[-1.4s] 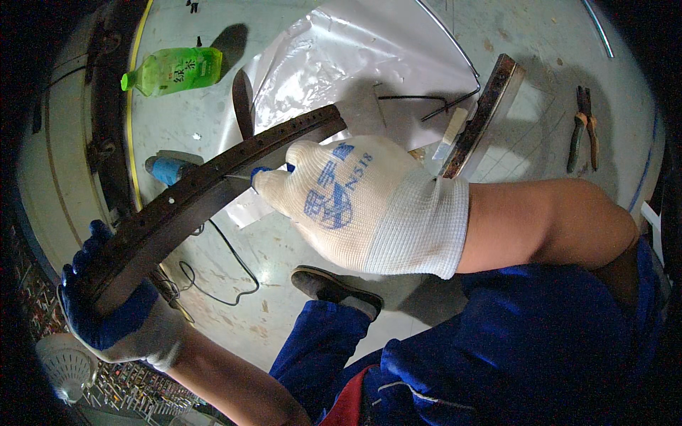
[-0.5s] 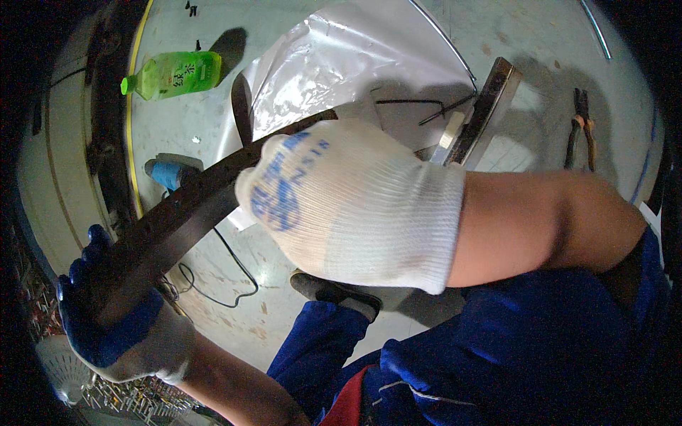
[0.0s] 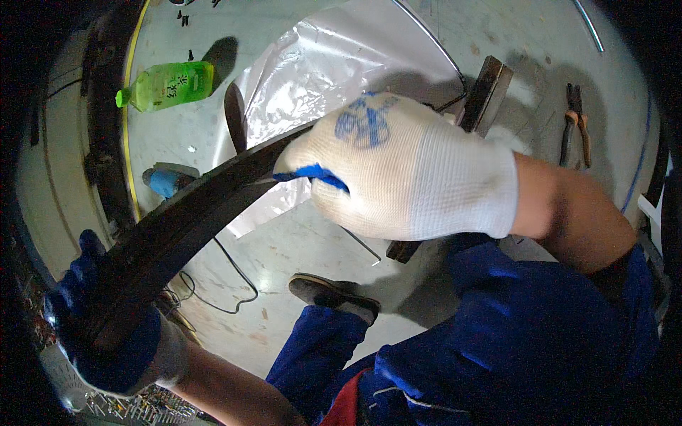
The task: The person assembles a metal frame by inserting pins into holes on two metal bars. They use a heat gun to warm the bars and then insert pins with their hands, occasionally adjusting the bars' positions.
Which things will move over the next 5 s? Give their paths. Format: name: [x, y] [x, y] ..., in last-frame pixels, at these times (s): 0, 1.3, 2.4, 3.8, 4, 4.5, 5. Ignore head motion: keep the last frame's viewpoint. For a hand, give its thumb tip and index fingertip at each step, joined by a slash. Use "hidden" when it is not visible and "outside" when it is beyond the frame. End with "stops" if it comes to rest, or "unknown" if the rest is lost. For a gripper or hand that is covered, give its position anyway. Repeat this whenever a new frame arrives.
dark metal bar with rows of holes: [194, 215] [188, 215] [283, 263] [279, 291] [287, 277] [274, 285] [276, 282]
screwdriver with green and orange handle: [279, 178] [244, 190] hidden [275, 211] [302, 233] [295, 206] [291, 200]
left hand: [92, 303]/[55, 268] [93, 265]/[71, 259] outside outside/[246, 424] [229, 414]/[233, 402] outside outside
right hand: [320, 187]/[318, 172] [283, 203]/[288, 189] [426, 221]/[418, 211] [266, 257]/[268, 237] [295, 262]/[293, 248] [277, 240]/[279, 236] [276, 228]/[274, 229]

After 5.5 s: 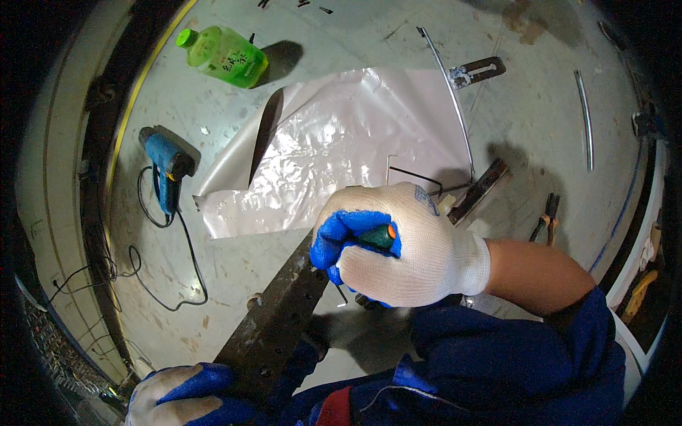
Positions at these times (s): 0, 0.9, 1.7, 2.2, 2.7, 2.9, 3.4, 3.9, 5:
dark metal bar with rows of holes: [292, 299] [294, 290] [290, 282] [286, 284] [289, 280] [287, 280] [288, 282] [286, 285] [284, 291]
screwdriver with green and orange handle: [360, 241] [347, 237] [351, 235] [354, 244] [333, 258] [329, 259] [323, 256] hidden [348, 291]
right hand: [331, 258]/[325, 252] [352, 195]/[338, 219] [375, 209]/[355, 211] [377, 247]/[363, 233] [341, 270]/[345, 250] [336, 273]/[339, 252] [322, 281]/[340, 246] [311, 273]/[338, 254] [326, 278]/[325, 266]

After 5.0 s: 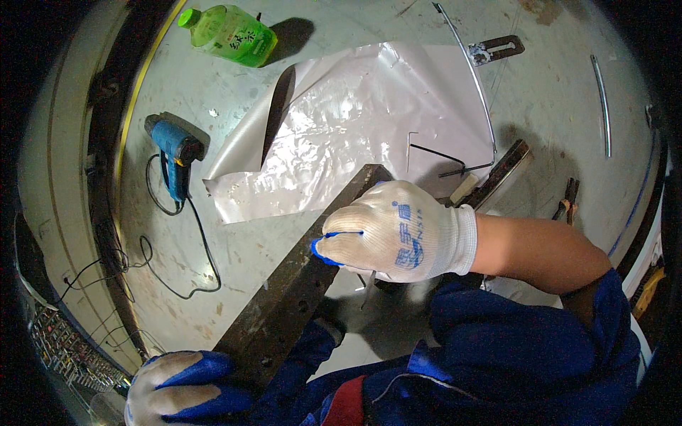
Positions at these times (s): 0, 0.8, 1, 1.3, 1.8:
dark metal bar with rows of holes: [304, 277] [304, 276] [306, 273] [310, 250] [236, 171]
screwdriver with green and orange handle: [372, 276] [363, 261] [377, 250] hidden hidden
left hand: outside outside outside [204, 425]/[215, 400] [139, 183]/[173, 100]
right hand: [349, 263]/[348, 250] [344, 268]/[336, 230] [359, 250]/[356, 224] [372, 217]/[377, 217] [416, 223]/[413, 236]

